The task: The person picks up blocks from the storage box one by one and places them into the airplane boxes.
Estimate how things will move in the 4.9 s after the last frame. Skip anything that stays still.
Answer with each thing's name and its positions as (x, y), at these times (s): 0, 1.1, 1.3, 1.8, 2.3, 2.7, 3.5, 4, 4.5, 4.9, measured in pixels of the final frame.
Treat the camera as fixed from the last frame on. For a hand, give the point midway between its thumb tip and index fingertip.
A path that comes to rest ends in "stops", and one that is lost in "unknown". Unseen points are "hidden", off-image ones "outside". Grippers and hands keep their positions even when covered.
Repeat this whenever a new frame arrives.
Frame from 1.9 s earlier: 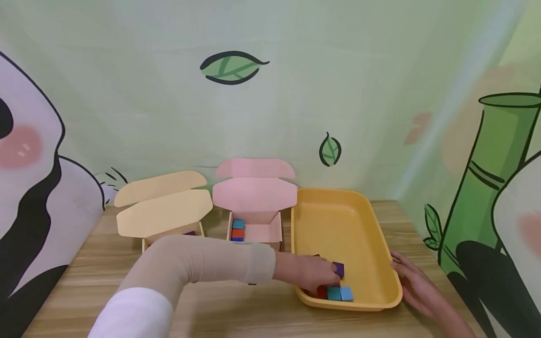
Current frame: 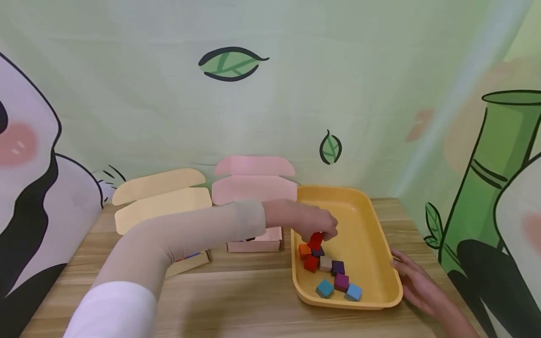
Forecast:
red block: (316, 241) (249, 228) (250, 230) (249, 234) stops
light blue block: (354, 293) (354, 293) (354, 293) (354, 293) (354, 293) (354, 293) (350, 291) (350, 291) (359, 281) (338, 242)
left hand: (309, 235) (250, 223) (252, 227) (250, 230) (297, 225) (350, 275) (346, 287) (345, 285) (348, 278) (333, 243)

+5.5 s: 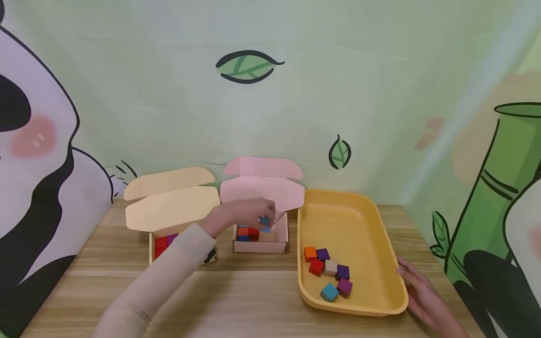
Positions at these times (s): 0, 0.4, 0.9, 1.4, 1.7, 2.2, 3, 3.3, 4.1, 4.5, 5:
light blue block: (265, 223) (256, 220) (255, 230) stops
orange block: (310, 253) (310, 253) (310, 253) (310, 253) (310, 253) (311, 255) hidden hidden (317, 240) (310, 231) (268, 215)
left hand: (266, 226) (257, 219) (257, 230) (262, 224) (294, 224) (308, 244) (309, 243) (310, 242) (315, 227) (308, 219) (270, 210)

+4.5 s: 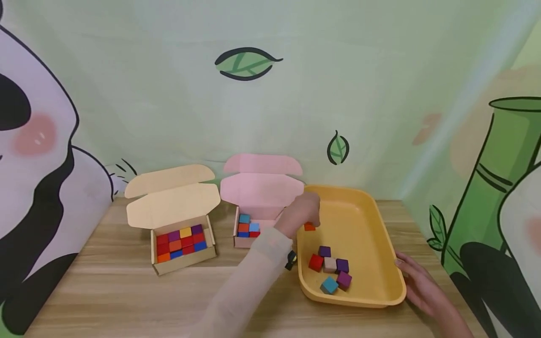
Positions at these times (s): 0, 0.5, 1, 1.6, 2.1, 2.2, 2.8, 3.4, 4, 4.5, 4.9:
orange block: (309, 226) (268, 211) (253, 219) hidden hidden hidden (255, 219) stops
teal block: (329, 285) (329, 285) (329, 285) (329, 285) (329, 285) (329, 285) (329, 285) (333, 289) (353, 257) (345, 243) (303, 224)
left hand: (308, 214) (270, 206) (258, 212) (258, 215) (260, 215) (262, 213) (323, 271) (328, 281) (343, 256) (335, 242) (300, 225)

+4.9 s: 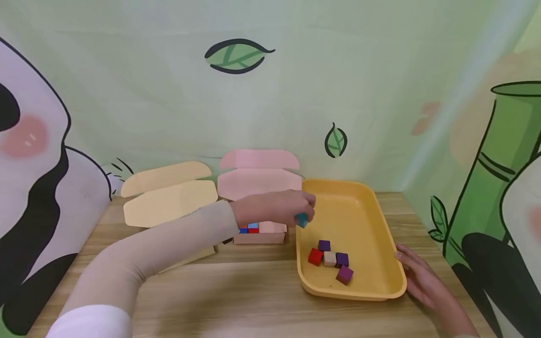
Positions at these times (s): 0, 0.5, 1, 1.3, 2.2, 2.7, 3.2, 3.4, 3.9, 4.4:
teal block: (301, 220) (267, 209) (272, 219) (269, 222) stops
magenta block: (345, 275) (345, 275) (345, 275) (345, 275) (345, 275) (344, 279) (346, 279) (345, 280) (340, 261) (300, 220)
left hand: (298, 220) (265, 211) (270, 217) (268, 219) (290, 215) (338, 270) (341, 269) (341, 269) (330, 252) (297, 220)

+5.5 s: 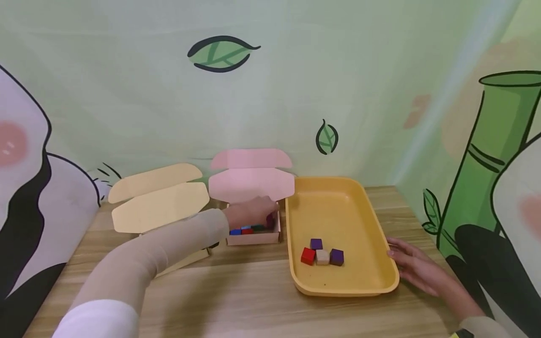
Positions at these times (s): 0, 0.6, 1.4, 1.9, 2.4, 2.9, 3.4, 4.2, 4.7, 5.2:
dark purple block: (336, 257) (336, 257) (336, 257) (336, 257) (337, 258) (336, 260) (336, 261) (344, 243) (292, 214) (272, 212)
left hand: (271, 218) (277, 216) (287, 209) (330, 243) (332, 254) (330, 251) (329, 248) (339, 237) (291, 213) (271, 214)

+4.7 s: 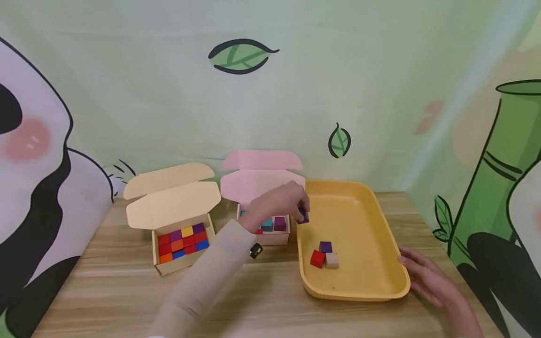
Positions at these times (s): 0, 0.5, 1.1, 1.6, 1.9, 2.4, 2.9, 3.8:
dark purple block: (303, 216) (282, 213) (275, 223) (267, 228) stops
left hand: (301, 215) (281, 215) (275, 222) (268, 226) (268, 227) (283, 215) (328, 248) (329, 256)

